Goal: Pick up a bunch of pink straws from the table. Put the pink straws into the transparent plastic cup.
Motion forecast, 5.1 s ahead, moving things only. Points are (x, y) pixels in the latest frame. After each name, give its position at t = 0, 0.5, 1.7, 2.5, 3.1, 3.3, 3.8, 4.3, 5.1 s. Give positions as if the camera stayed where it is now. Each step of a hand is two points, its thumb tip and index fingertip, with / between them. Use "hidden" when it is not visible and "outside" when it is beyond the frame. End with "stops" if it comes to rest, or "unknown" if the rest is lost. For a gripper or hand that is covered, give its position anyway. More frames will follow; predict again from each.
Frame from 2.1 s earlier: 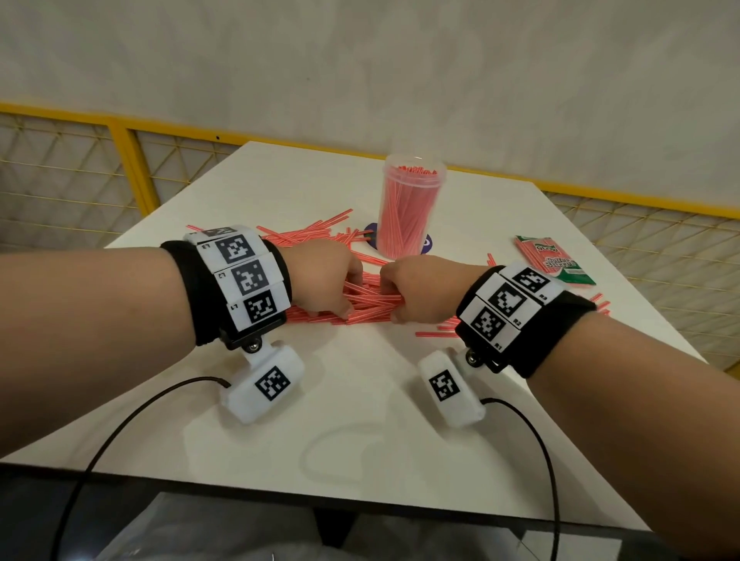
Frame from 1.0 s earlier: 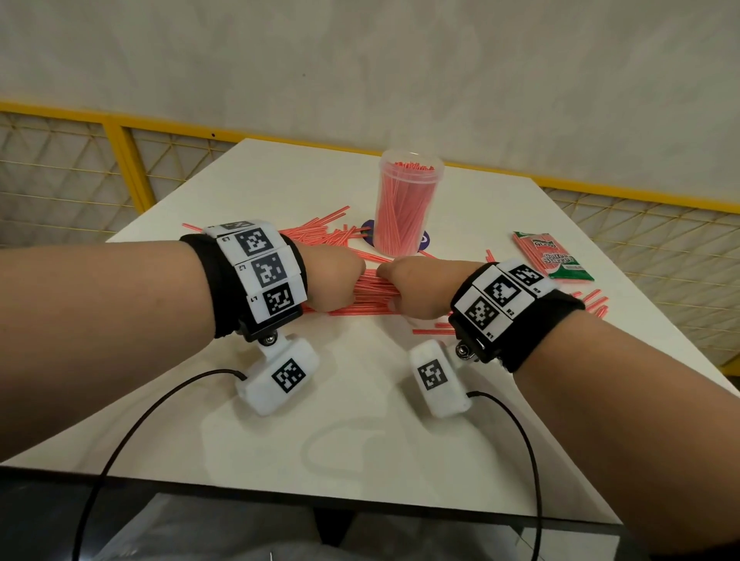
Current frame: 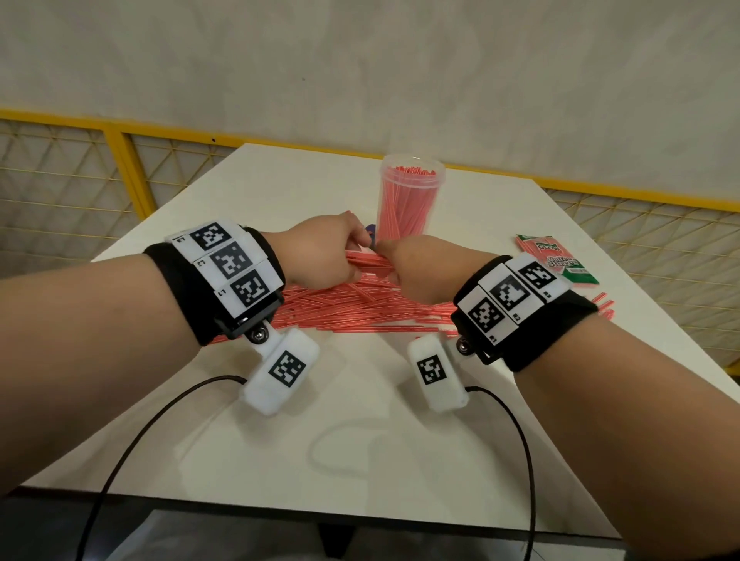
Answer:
bunch of pink straws: (369, 263) (366, 300) (378, 217) (449, 221) (441, 259) (439, 261) (431, 179) (406, 111) (397, 137)
left hand: (362, 275)/(366, 241) (347, 336)/(349, 281) (372, 237)/(341, 185) (434, 189)/(481, 110) (420, 228)/(476, 196) (411, 222)/(457, 185) (453, 193)/(438, 225) (422, 114)/(428, 127) (409, 135)/(413, 151)
right hand: (395, 272)/(374, 259) (392, 313)/(376, 293) (396, 239)/(382, 238) (426, 227)/(424, 207) (420, 240)/(423, 217) (422, 239)/(419, 231) (421, 133)/(417, 134) (404, 88)/(405, 79) (427, 110)/(433, 95)

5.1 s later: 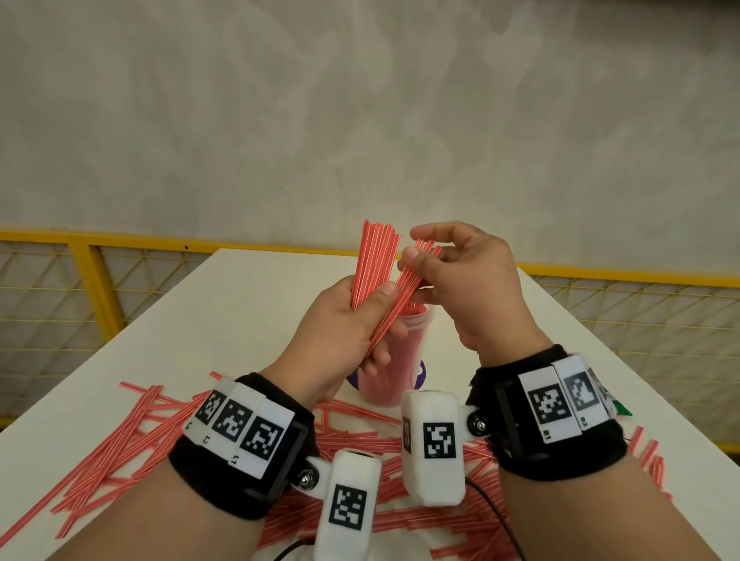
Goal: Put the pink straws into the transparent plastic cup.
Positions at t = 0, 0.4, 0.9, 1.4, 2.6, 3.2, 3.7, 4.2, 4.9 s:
bunch of pink straws: (373, 278) (349, 280) (349, 279) (365, 279) (359, 279) (342, 279) (344, 277) (366, 281) (367, 283)
left hand: (388, 277)/(394, 290) (366, 274)/(367, 285) (369, 272)/(369, 289) (396, 286)/(390, 289) (383, 272)/(386, 280) (359, 266)/(366, 292) (357, 266)/(364, 281) (382, 273)/(390, 287) (386, 271)/(392, 280)
right hand: (406, 247)/(412, 233) (459, 219)/(468, 200) (397, 264)/(387, 262) (390, 246)/(396, 231) (393, 251)/(398, 223) (439, 233)/(443, 202) (412, 271)/(393, 274) (396, 242)/(403, 228) (396, 255)/(399, 236)

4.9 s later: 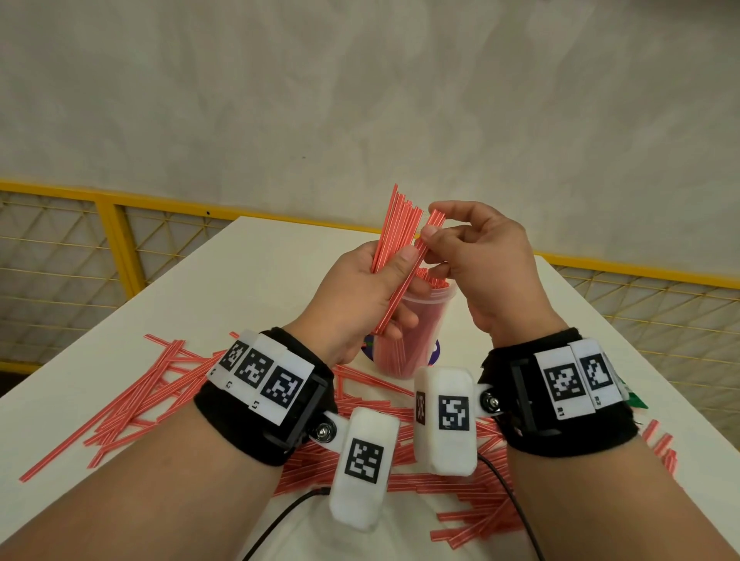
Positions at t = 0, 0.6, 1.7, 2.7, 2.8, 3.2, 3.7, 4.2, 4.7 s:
bunch of pink straws: (392, 252) (369, 248) (380, 244) (391, 250) (393, 250) (386, 243) (373, 242) (374, 242) (395, 249)
left hand: (413, 241)/(417, 252) (380, 242)/(388, 264) (391, 240)/(403, 259) (413, 241)/(420, 250) (415, 242)/(420, 250) (405, 234)/(412, 250) (383, 238)/(394, 254) (384, 239)/(395, 255) (411, 244)/(421, 264)
right hand: (424, 225)/(429, 207) (500, 192)/(515, 168) (443, 260)/(425, 260) (424, 227)/(429, 208) (423, 226)/(430, 209) (438, 217)/(443, 202) (465, 207)/(470, 180) (423, 271)/(419, 285) (427, 216)/(434, 198)

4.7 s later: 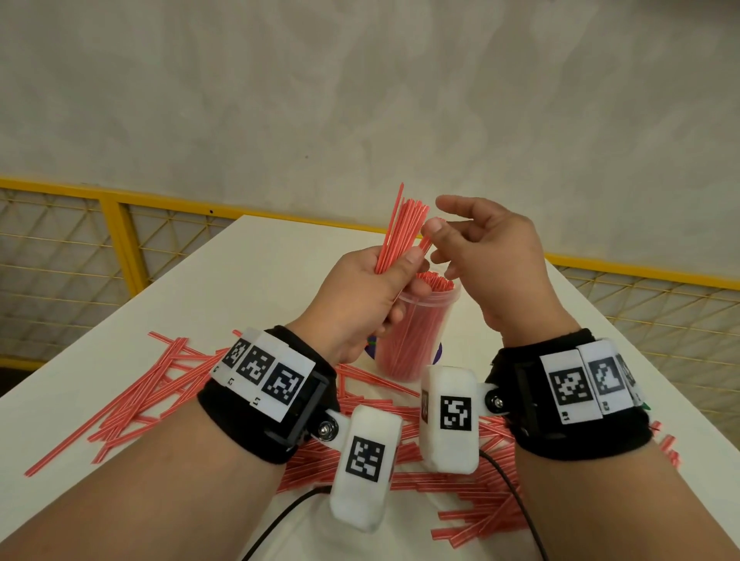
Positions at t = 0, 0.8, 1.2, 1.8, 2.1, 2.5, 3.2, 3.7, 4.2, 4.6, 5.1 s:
bunch of pink straws: (398, 249) (404, 250) (382, 241) (370, 245) (369, 243) (369, 243) (365, 240) (399, 244) (409, 249) (409, 245) (365, 234)
left hand: (414, 243)/(423, 264) (417, 244)/(433, 271) (396, 235)/(409, 255) (382, 238)/(402, 261) (383, 235)/(402, 258) (382, 229)/(403, 251) (376, 235)/(386, 246) (414, 245)/(425, 258) (428, 255)/(431, 268) (418, 239)/(427, 260) (371, 227)/(393, 245)
right hand: (430, 216)/(437, 198) (441, 222)/(438, 210) (460, 203)/(469, 193) (425, 251)/(418, 248) (425, 245)/(431, 272) (420, 315)/(422, 291) (417, 325)/(415, 275) (430, 220)/(437, 205) (430, 224)/(437, 201) (436, 219)/(442, 202) (505, 198)/(513, 180)

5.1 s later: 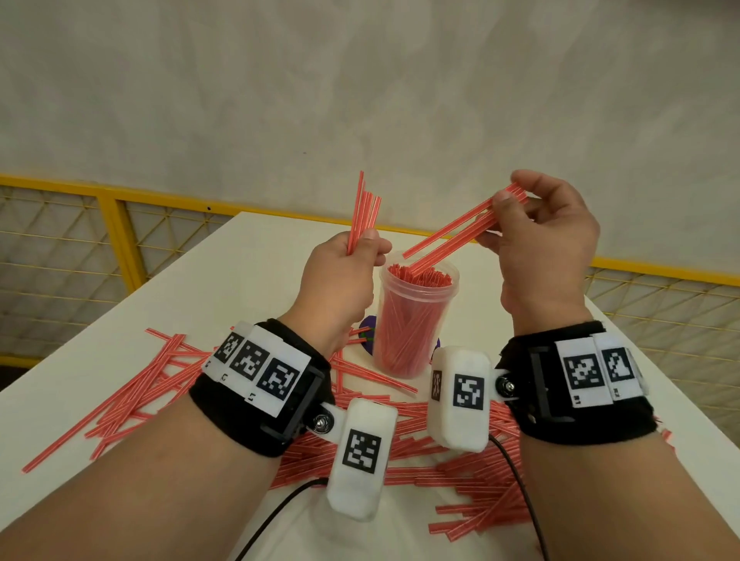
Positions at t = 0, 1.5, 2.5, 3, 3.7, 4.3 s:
bunch of pink straws: (362, 229) (363, 227) (398, 234) (429, 245) (426, 234) (453, 255)
left hand: (368, 223)/(390, 241) (368, 222)/(393, 244) (394, 221)/(417, 271) (423, 239)/(422, 298) (381, 203)/(412, 248) (417, 307)/(406, 260)
right hand: (503, 192)/(511, 174) (395, 322)/(389, 263) (430, 216)/(433, 193) (425, 204)/(433, 202) (444, 189)/(451, 188) (467, 210)/(468, 202)

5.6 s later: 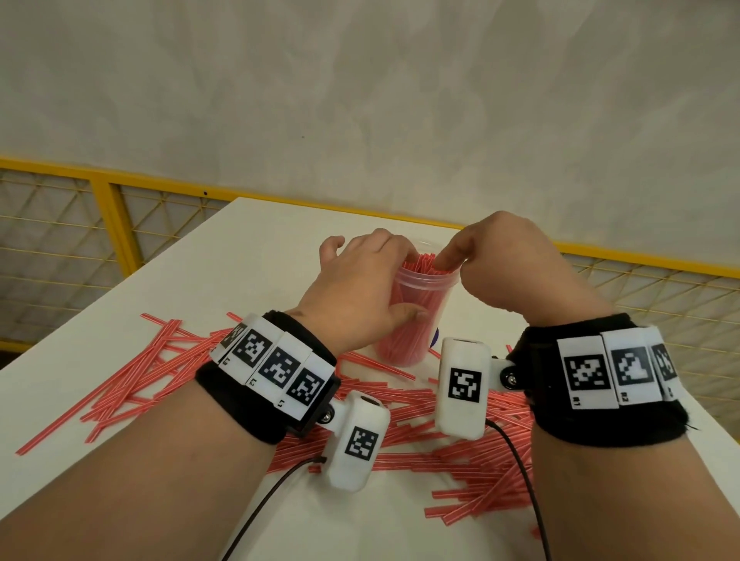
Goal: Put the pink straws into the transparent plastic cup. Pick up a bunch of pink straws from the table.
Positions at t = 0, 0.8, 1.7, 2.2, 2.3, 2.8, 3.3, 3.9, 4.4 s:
bunch of pink straws: hidden hidden (564, 459) (524, 456) (514, 449) (496, 439) (473, 433) (477, 439) (469, 443)
left hand: (429, 304)/(416, 253) (429, 307)/(419, 261) (509, 533)/(517, 444) (457, 489)/(478, 440) (441, 459)/(469, 439) (452, 497)/(454, 419) (416, 467)/(421, 420) (411, 481)/(427, 401) (412, 474)/(426, 423)
right hand: (479, 264)/(429, 264) (493, 261)/(438, 256) (652, 492)/(606, 424) (598, 502)/(571, 458) (584, 497)/(563, 459) (565, 410)/(546, 384) (543, 419)/(501, 403) (597, 459)/(563, 425) (545, 459)/(520, 450)

